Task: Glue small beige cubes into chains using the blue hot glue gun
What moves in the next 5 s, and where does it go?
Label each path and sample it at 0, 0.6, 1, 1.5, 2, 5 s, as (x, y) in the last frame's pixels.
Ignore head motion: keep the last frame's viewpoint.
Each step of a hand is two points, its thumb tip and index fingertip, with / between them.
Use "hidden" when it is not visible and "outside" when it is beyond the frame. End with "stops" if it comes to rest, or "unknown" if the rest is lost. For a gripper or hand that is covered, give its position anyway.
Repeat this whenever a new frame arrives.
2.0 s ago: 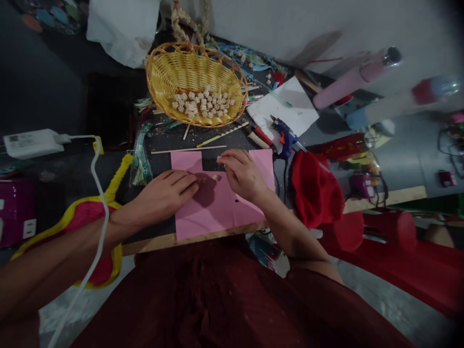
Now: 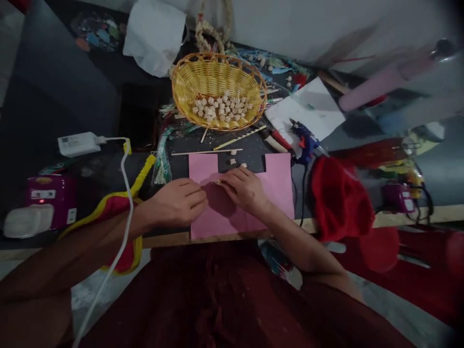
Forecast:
left hand: (204, 206)/(207, 204) (205, 194)/(214, 189) (203, 190)/(208, 187) (201, 189)/(211, 185) (201, 190)/(212, 185) (206, 198)/(217, 192)

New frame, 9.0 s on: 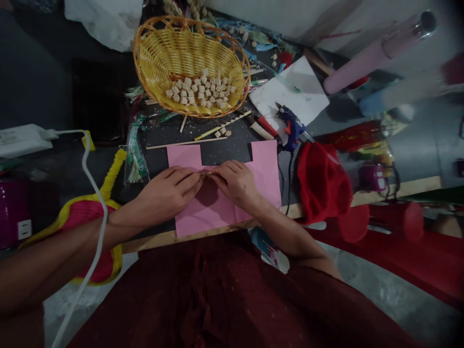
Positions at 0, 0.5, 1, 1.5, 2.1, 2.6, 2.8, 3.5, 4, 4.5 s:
left hand: (190, 191)/(203, 184) (190, 191)/(203, 185) (191, 190)/(202, 184) (190, 190)/(202, 185) (189, 190)/(199, 185) (182, 180)/(200, 178) (181, 177)/(199, 176) (190, 187)/(203, 183) stops

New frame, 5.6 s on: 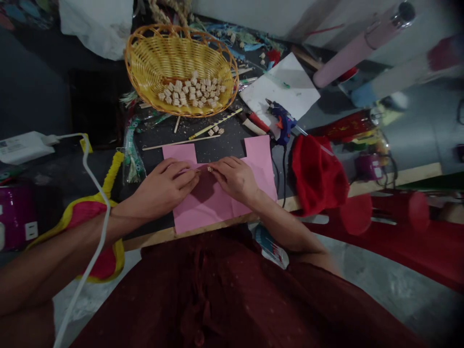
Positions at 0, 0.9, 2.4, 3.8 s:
left hand: (188, 185)/(201, 180) (187, 186)/(200, 181) (178, 182)/(185, 180) (182, 186)/(193, 184)
right hand: (212, 171)/(208, 168) (213, 172)/(208, 167) (206, 171)/(202, 167) (204, 172)/(195, 170)

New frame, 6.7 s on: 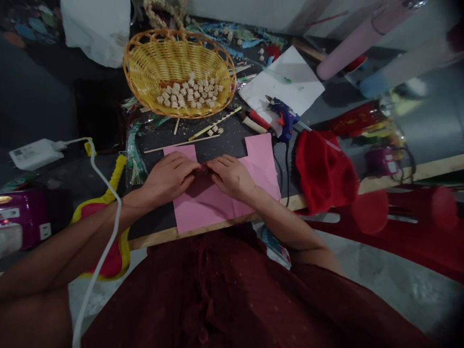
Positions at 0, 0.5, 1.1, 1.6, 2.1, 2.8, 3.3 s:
white charger with cable: (36, 155) (36, 155) (36, 155) (36, 155) (36, 155) (61, 195) (72, 223)
left hand: (193, 175)/(199, 169) (194, 172)/(198, 170) (181, 182)/(197, 170) (130, 249)/(154, 245) outside outside outside
right hand: (212, 173)/(204, 168) (209, 172)/(205, 171) (215, 173)/(203, 169) (203, 175)/(202, 164) (58, 163)/(52, 143) (66, 201)/(48, 189) (79, 233)/(69, 216)

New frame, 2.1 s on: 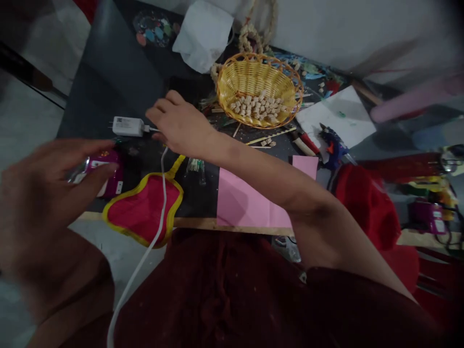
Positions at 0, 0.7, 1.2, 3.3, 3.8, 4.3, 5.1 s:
white charger with cable: (128, 127) (139, 161) (138, 187) hidden (131, 188) stops
pink paper sheet: (265, 198) (265, 198) (265, 198) (265, 198) (265, 198) (265, 198) (279, 201)
short chain of beige cubes: hidden hidden (245, 176) (245, 176) (251, 177) (247, 176) (264, 179)
left hand: (102, 159)/(96, 133) (81, 158)/(82, 141) (80, 160)/(79, 143) (403, 161)/(406, 136) (249, 178)/(255, 167) (235, 196)/(239, 181) (248, 191)/(264, 185)
right hand: (155, 135)/(154, 119) (147, 167)/(137, 153) (145, 196)/(141, 180) (305, 212)/(296, 203) (257, 185)/(258, 180) (269, 184)/(266, 187) (273, 183)/(268, 179)

